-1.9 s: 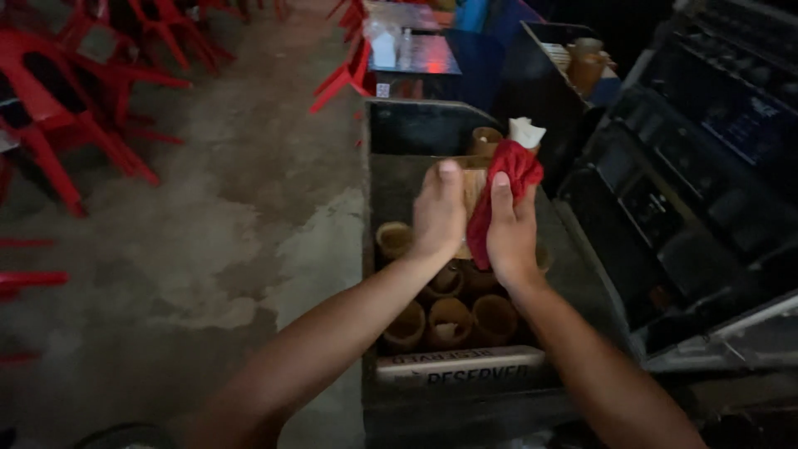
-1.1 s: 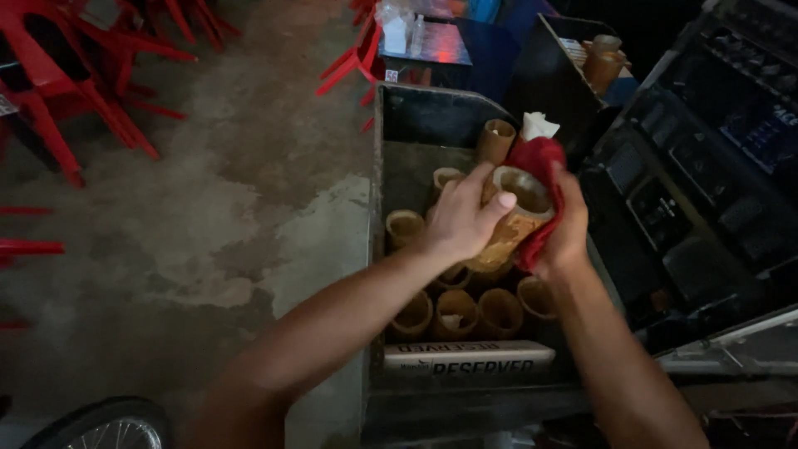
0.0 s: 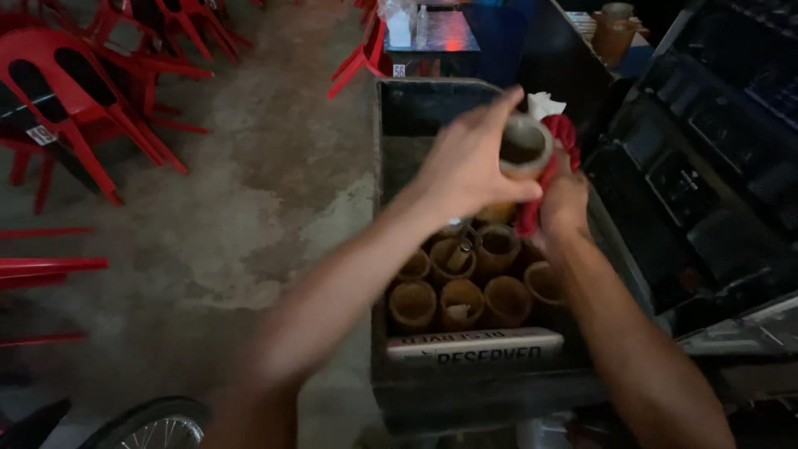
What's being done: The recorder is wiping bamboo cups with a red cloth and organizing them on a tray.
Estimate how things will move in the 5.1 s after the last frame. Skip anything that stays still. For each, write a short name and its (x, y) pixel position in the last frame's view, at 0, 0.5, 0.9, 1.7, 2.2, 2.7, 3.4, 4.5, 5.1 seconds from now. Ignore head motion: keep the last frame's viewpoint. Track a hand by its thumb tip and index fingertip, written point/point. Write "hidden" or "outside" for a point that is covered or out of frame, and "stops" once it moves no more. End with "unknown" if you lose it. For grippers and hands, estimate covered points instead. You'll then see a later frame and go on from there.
red cloth: (549, 168) (597, 155) (603, 153) (613, 153) (593, 156) (521, 163) (523, 165) (531, 166) (524, 169)
bamboo cup with pale rim: (517, 162) (460, 85) (456, 148) (437, 147) stops
smooth bamboo cup with paper scrap: (494, 122) (494, 122) (494, 122) (496, 132) (504, 55) (472, 144) (486, 176) (492, 178) (479, 185)
left hand: (539, 192)/(513, 86) (460, 112)/(448, 59) (459, 163)/(444, 147) (502, 142)/(497, 131) (508, 62)/(487, 46) (495, 120)/(463, 107) (473, 137)/(468, 134) (463, 131)/(477, 158) (462, 133)/(468, 148)
right hand: (557, 142)/(528, 136) (632, 135)/(628, 126) (633, 135)/(647, 130) (631, 134)/(645, 125) (615, 135)/(626, 132) (514, 168)/(519, 150) (529, 133)/(506, 137) (529, 149)/(509, 152) (517, 145)/(496, 145)

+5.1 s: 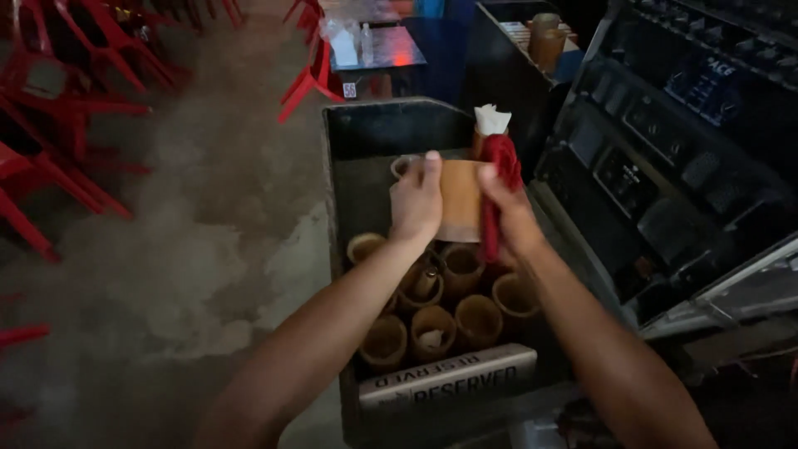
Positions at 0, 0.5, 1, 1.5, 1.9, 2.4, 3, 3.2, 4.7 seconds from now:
red cloth: (499, 181) (504, 176) (513, 165) (478, 162) (494, 170) (496, 180) (502, 186) (502, 167) (584, 161)
smooth bamboo cup with paper scrap: (458, 201) (472, 210) (469, 198) (441, 185) (460, 199) (457, 201) (469, 203) (467, 202) (356, 219)
left hand: (434, 150)/(439, 162) (467, 174)/(467, 168) (456, 161)/(464, 158) (448, 157)/(435, 153) (449, 153)/(450, 168) (446, 157)/(441, 155) (477, 174)/(462, 162) (450, 162)/(458, 165) (410, 166)/(394, 150)
right hand: (490, 159)/(468, 159) (511, 162)/(487, 160) (516, 158)/(482, 155) (475, 168)/(482, 143) (500, 166)/(479, 165) (501, 165)/(483, 158) (510, 164)/(480, 166) (514, 159)/(485, 156) (610, 149)/(596, 138)

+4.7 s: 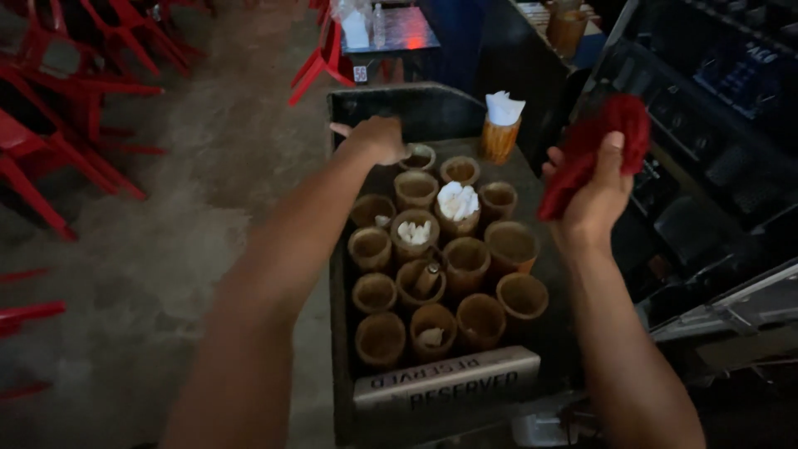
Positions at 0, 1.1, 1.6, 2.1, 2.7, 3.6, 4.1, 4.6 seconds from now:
red cloth: (592, 152) (615, 147) (534, 147) (452, 176) (453, 162) (462, 202) (520, 165) (536, 159)
orange bamboo cup with folded napkins: (501, 130) (497, 115) (481, 105) (367, 179) (391, 163) (411, 180) (360, 111) (353, 169)
left hand: (409, 156)/(394, 138) (541, 92)/(522, 59) (504, 111)/(504, 70) (423, 141)/(406, 137) (383, 120)/(393, 134) (455, 186)/(413, 138) (391, 124)/(354, 72) (364, 194)/(350, 148)
right hand: (619, 139)/(607, 127) (627, 133)/(634, 118) (549, 129)/(540, 114) (460, 151)/(440, 152) (434, 154)/(434, 139) (475, 147)/(450, 141) (545, 137)/(517, 137) (567, 130)/(557, 138)

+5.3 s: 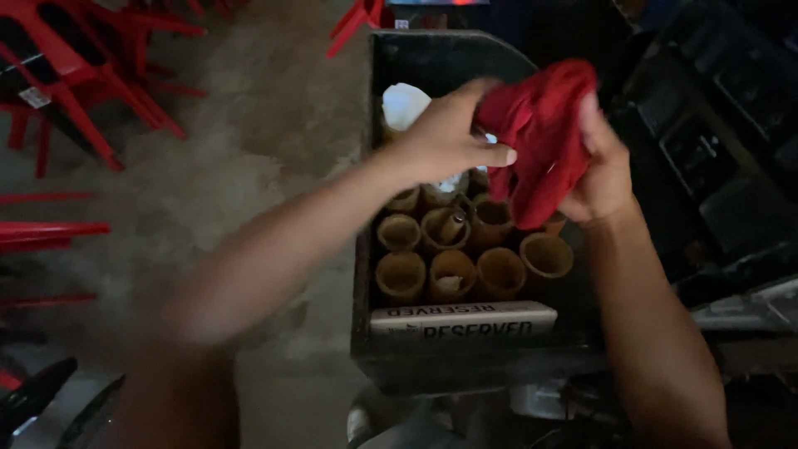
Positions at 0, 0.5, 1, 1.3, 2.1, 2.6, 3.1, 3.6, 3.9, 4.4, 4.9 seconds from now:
red cloth: (539, 137) (648, 159) (646, 224) (636, 215) (561, 231) (581, 290) (584, 295) (551, 151) (584, 238) (517, 131) (526, 136)
left hand: (517, 157)/(510, 79) (447, 192)/(447, 164) (491, 221)/(497, 185) (568, 248)/(577, 183) (542, 271)/(565, 186) (537, 238)/(547, 232) (534, 229)/(568, 221) (533, 229)/(567, 197) (546, 224)/(566, 190) (534, 224)/(566, 185) (540, 231)/(562, 191)
right hand: (599, 101)/(539, 88) (689, 121)/(648, 115) (629, 223)/(645, 201) (627, 221)/(647, 185) (581, 265)/(574, 250) (590, 311)/(573, 302) (592, 318)/(571, 300) (564, 201)/(548, 184) (577, 230)/(556, 223) (520, 139)/(512, 125) (542, 128)/(533, 114)

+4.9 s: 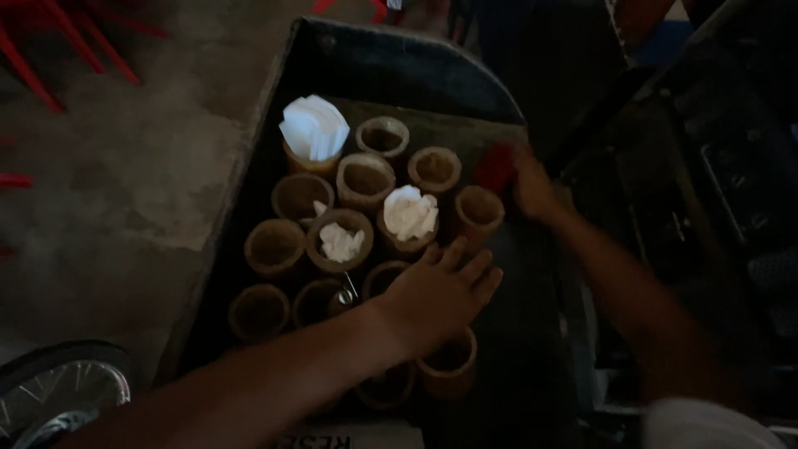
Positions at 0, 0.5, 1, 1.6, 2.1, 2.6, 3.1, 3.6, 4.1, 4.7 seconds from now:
red cloth: (496, 170) (513, 240) (483, 183) (525, 353) (506, 428) (480, 414) (492, 352) (501, 393) (535, 361) (502, 297)
yellowish bamboo cup: (448, 362) (456, 378) (456, 378) (458, 390) (450, 379) (441, 374) (439, 364) (434, 374) (445, 384) (446, 384)
wide bamboo cup: hidden hidden hidden hidden (468, 282) (456, 273) (457, 267) (453, 282) (457, 281) (451, 292)
left hand: (462, 321)/(500, 273) (454, 325)/(490, 265) (461, 350)/(488, 265) (460, 363)/(491, 344) (458, 342)/(453, 342) (448, 345)/(449, 339) (439, 335)/(444, 322) (442, 326)/(436, 332) (449, 339)/(444, 342) (463, 390)/(468, 344)
right hand: (515, 164)/(510, 144) (492, 263)/(482, 233) (505, 200)/(490, 174) (564, 393)/(534, 353) (511, 441)/(494, 423) (511, 427)/(485, 408) (491, 381)/(481, 355) (499, 406)/(481, 395) (533, 403)/(522, 392) (513, 308)/(513, 274)

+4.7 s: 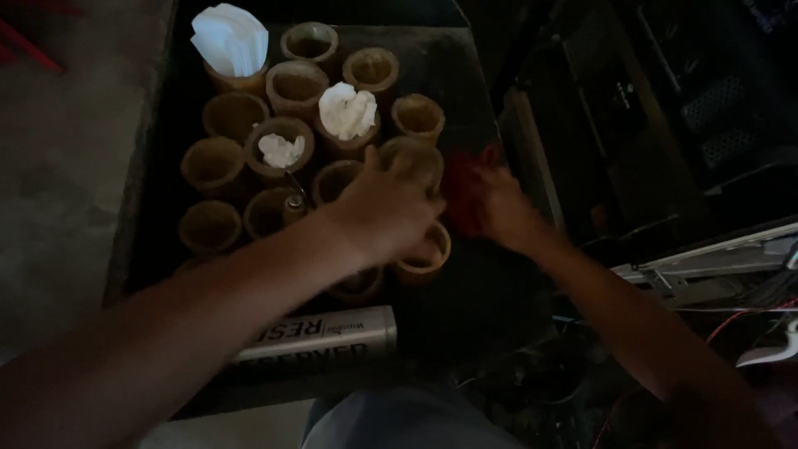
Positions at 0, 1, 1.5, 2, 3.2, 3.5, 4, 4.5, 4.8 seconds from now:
red cloth: (469, 192) (521, 240) (473, 197) (426, 202) (473, 240) (457, 181) (453, 205) (418, 170) (445, 163)
yellowish bamboo cup: (421, 252) (435, 302) stops
wide bamboo cup: (411, 167) (463, 183) (511, 277) stops
dark bamboo cup: (337, 183) (337, 183) (371, 192) (356, 199) (386, 175) (353, 222) stops
small bamboo cup: (416, 120) (416, 120) (416, 120) (416, 120) (416, 120) (416, 120) (420, 117) (418, 102) (431, 111)
left hand: (436, 250)/(435, 216) (450, 213)/(474, 148) (421, 220)/(411, 199) (348, 201)/(381, 170) (409, 201)/(430, 139) (395, 251)/(401, 230) (426, 154)/(439, 106) (425, 84)/(420, 61) (433, 103)/(451, 64)
right hand: (479, 199)/(475, 170) (531, 253)/(517, 228) (464, 205)/(450, 190) (436, 223)/(414, 213) (479, 244)/(466, 241) (462, 208)/(444, 196) (479, 219)/(455, 215) (430, 172)/(424, 169) (431, 188)/(421, 188)

